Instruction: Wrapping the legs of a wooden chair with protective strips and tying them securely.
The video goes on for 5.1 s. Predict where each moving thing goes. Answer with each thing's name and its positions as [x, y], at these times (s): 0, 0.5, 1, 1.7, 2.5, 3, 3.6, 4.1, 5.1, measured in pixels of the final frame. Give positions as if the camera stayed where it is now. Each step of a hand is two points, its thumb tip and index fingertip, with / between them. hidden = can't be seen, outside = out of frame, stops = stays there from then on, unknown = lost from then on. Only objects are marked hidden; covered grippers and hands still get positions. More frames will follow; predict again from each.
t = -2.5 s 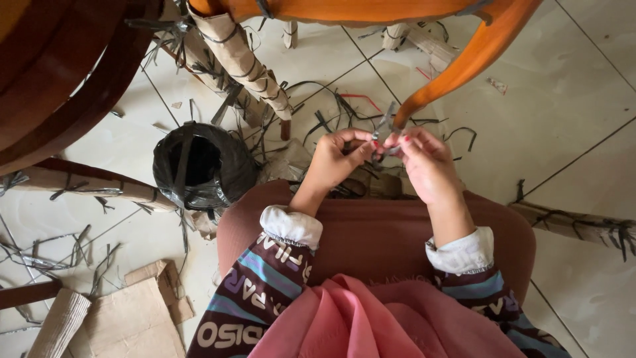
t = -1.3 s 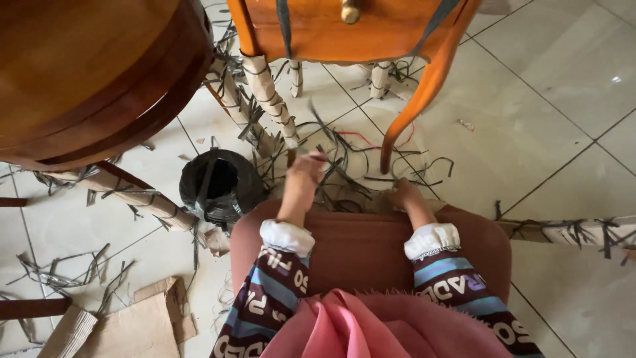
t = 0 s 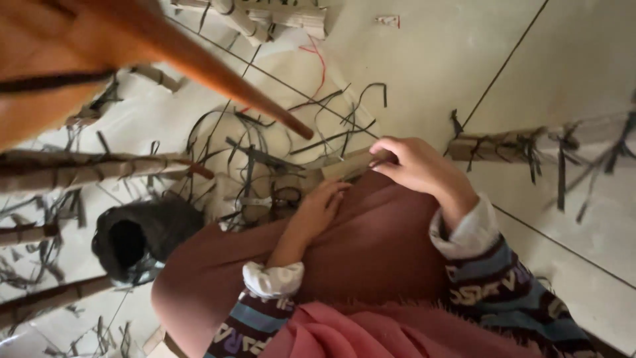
folded cardboard sleeve: [283, 18] [283, 18] outside [373, 53] [185, 145] [198, 97] [231, 92] [255, 110] [237, 113]
black plastic tie strip: [379, 161] [392, 105] [328, 54] [436, 141] [255, 140] [259, 70] [269, 38] [285, 67] [306, 77]
left hand: [341, 192]/[349, 185] [359, 167]/[358, 161] [350, 156]/[357, 157] [345, 169]/[351, 166] [229, 161]/[215, 123] [216, 95]/[219, 93] [224, 75]/[221, 71] [254, 78]/[266, 76] [242, 85]/[242, 120]
right hand: [377, 168]/[371, 154] [392, 81]/[381, 79] [328, 52]/[314, 34] [424, 93]/[431, 91] [227, 118]/[220, 111] [242, 33]/[254, 23] [276, 8]/[268, 3] [257, 67]/[271, 59] [266, 48]/[266, 46]

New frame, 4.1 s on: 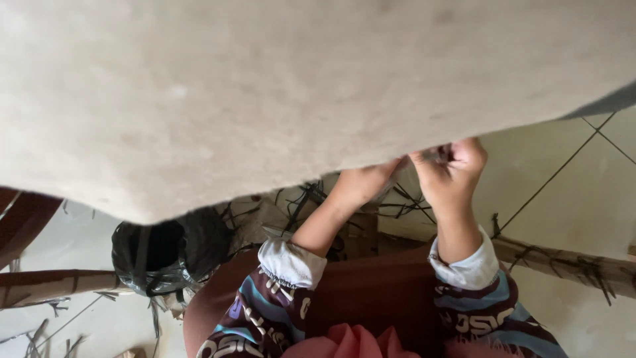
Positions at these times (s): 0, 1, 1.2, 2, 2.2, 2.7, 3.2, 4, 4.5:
folded cardboard sleeve: [396, 177] [394, 177] [391, 178] [407, 155] [415, 138] [416, 138] [426, 132] [433, 134] [433, 134]
black plastic tie strip: [442, 154] [499, 179] [461, 195] [453, 160] [457, 171] [455, 160] [441, 161] [443, 162] [449, 164]
left hand: [398, 149]/[397, 147] [400, 154]/[384, 182] [404, 149]/[389, 175] [412, 142]/[395, 137] [413, 148]/[398, 142] [422, 162]/[428, 156] [443, 167]/[444, 151] [429, 163]/[439, 155] [418, 156]/[437, 154]
right hand: [414, 144]/[430, 142] [464, 142]/[464, 141] [455, 146]/[445, 152] [425, 139]/[440, 117] [425, 138]/[444, 116] [429, 135]/[453, 121] [458, 149]/[466, 145] [449, 182]/[454, 172] [472, 164]/[465, 168]

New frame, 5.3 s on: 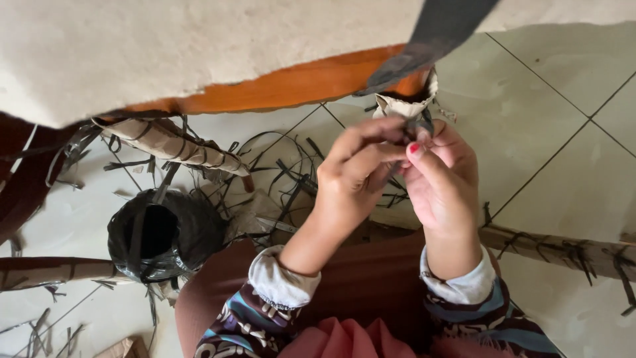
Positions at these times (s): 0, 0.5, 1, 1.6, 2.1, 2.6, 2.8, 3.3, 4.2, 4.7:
black plastic tie strip: [417, 125] [421, 142] [383, 142] [390, 120] [403, 125] [408, 135] [429, 142] [429, 121] [413, 116] [400, 120]
left hand: [395, 152]/[406, 151] [394, 152]/[392, 151] [345, 127]/[346, 131] [339, 120]/[335, 114] [400, 134]/[402, 130] [406, 131]/[402, 126] [404, 138]/[404, 129] [399, 129]/[394, 120] [396, 140]/[369, 108] [368, 127]/[335, 129]
right hand: [413, 147]/[423, 148] [438, 131]/[418, 137] [426, 158]/[402, 167] [426, 114]/[412, 129] [425, 116]/[413, 129] [427, 167]/[410, 170] [411, 173]/[402, 155] [406, 128]/[403, 134] [409, 128]/[406, 134] [436, 113]/[447, 114]

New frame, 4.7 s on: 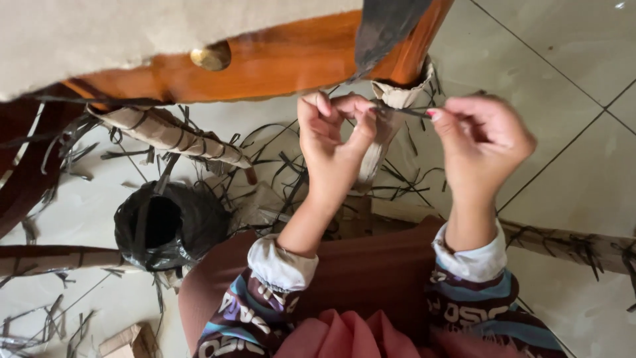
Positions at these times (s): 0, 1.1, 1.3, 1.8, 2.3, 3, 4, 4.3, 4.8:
black plastic tie strip: [399, 110] [419, 103] stops
black plastic tie strip: hidden [314, 173] [314, 173] [314, 173] [314, 173] [310, 174] [312, 185] [291, 186] [346, 190]
left hand: [367, 117]/[333, 120] [344, 255]/[341, 253] [342, 255]/[340, 252] [324, 244]/[325, 242] [324, 252]/[326, 253] [329, 247]/[329, 252] [310, 201]/[306, 201] [319, 203]/[313, 204] [355, 186]/[353, 188]
right hand: [437, 103]/[449, 103] [348, 272]/[350, 273] [339, 271]/[343, 276] [331, 260]/[337, 266] [336, 255]/[340, 260] [329, 195]/[325, 189] [364, 250]/[365, 241] [330, 242]/[340, 206] [372, 210]/[363, 176]

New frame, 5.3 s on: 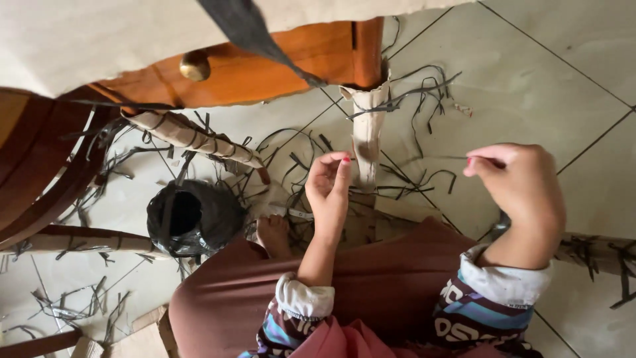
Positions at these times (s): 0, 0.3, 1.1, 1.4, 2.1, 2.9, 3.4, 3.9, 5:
black plastic tie strip: [407, 157] [387, 147] [320, 157] [379, 141] [366, 142] [367, 137] [362, 136] [353, 139] [369, 125]
left hand: [345, 161]/[346, 155] [350, 158]/[351, 149] [345, 132]/[348, 129] [379, 137]/[368, 128] [367, 137]/[373, 131] [358, 144]/[338, 117] [362, 144]/[365, 141] [340, 150]/[349, 144] [346, 132]/[345, 124]
right hand: [478, 159]/[467, 157] [467, 122]/[465, 115] [392, 112]/[388, 117] [394, 139]/[389, 146] [371, 144]/[378, 137] [386, 138]/[378, 142] [370, 139]/[368, 142] [367, 141]/[373, 142] [410, 115]/[410, 134]

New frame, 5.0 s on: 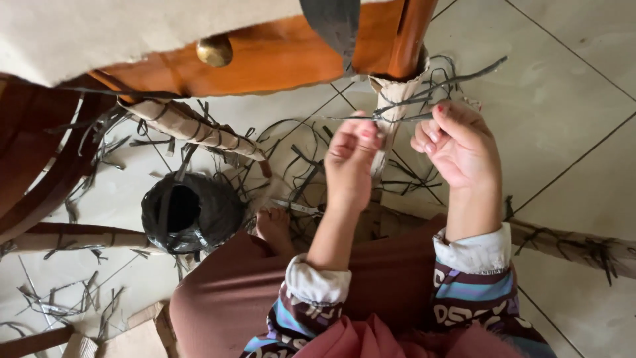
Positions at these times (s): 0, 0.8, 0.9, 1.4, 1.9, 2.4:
black plastic tie strip: [390, 119] [394, 128] [385, 134] [382, 121] [401, 139] [391, 126]
left hand: [364, 127]/[363, 118] [393, 132]/[397, 130] [390, 130]/[396, 128] [382, 123]/[384, 125] [369, 146]/[369, 116] [379, 156]/[352, 120]
right hand: [438, 111]/[436, 131] [385, 140]/[391, 147] [389, 140]/[393, 137] [404, 126]/[396, 130] [403, 138]/[399, 132] [386, 129]/[393, 126]

